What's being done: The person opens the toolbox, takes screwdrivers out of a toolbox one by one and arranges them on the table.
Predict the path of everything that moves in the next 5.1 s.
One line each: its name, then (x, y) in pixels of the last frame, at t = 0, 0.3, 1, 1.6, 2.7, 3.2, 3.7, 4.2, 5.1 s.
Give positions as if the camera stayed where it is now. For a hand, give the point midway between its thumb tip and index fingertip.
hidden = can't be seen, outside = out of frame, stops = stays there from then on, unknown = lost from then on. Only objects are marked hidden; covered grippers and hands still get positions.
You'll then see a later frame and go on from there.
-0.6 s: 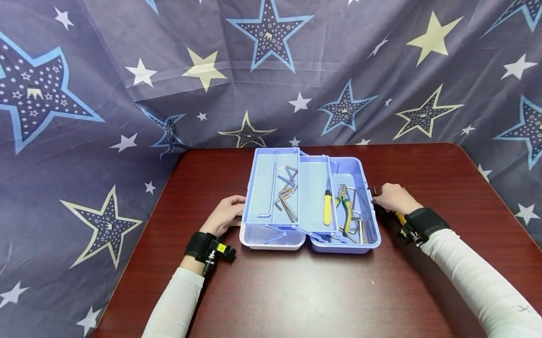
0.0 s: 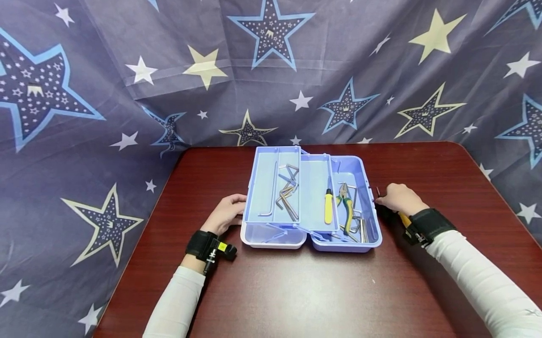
yellow-handled screwdriver: (329, 203) (329, 203) (329, 203) (328, 203) (330, 193) (393, 179) (432, 201) (435, 215) (436, 212)
left hand: (242, 202) (242, 202) (242, 202) (242, 202) (242, 202) (242, 201) (242, 202) (242, 202) (241, 215)
right hand: (370, 203) (369, 192) (341, 183) (315, 194) (319, 194) (381, 182) (419, 201) (422, 215) (392, 209)

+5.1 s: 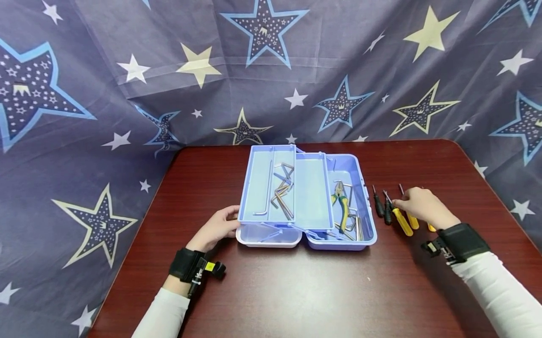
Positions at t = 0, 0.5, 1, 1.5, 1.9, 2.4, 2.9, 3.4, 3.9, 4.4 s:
blue toolbox with white lid and pink handle: (307, 198) (306, 198) (307, 196) (307, 195) (310, 192) (317, 190) (329, 189) (337, 189) (340, 193) (341, 196)
left hand: (236, 215) (234, 215) (232, 209) (237, 197) (247, 189) (267, 195) (306, 196) (346, 202) (362, 211) (355, 219)
right hand: (387, 207) (370, 210) (371, 211) (370, 212) (369, 212) (369, 212) (371, 214) (372, 215) (367, 215) (366, 216)

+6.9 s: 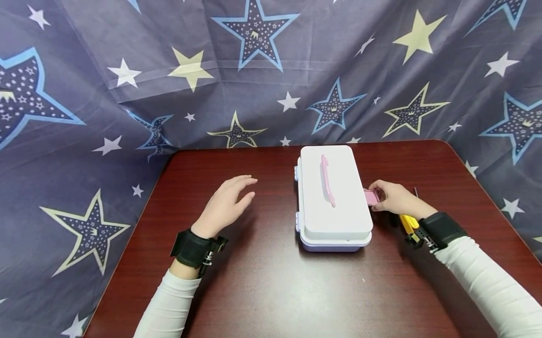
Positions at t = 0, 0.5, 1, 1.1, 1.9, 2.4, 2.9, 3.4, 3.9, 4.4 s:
right hand: (360, 199) (355, 189) (351, 191) (351, 192) (350, 193) (352, 191) (351, 192) (350, 191) (350, 190) (343, 162)

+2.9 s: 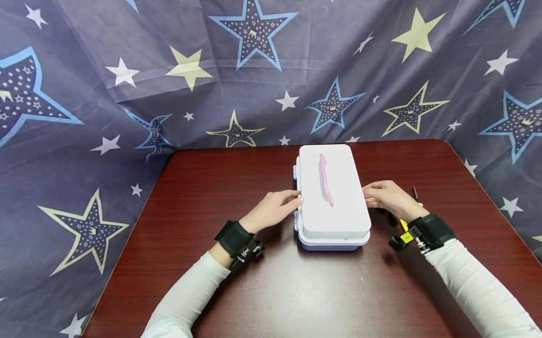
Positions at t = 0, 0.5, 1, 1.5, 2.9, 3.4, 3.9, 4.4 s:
blue toolbox with white lid and pink handle: (332, 197) (332, 198) (332, 198) (332, 198) (307, 197) (297, 193) (289, 195) (284, 189)
left hand: (292, 195) (291, 194) (300, 180) (330, 225) (260, 213) (238, 190) (233, 195) (232, 197)
right hand: (349, 191) (348, 190) (348, 190) (342, 161) (339, 170) (335, 195) (328, 204) (317, 195)

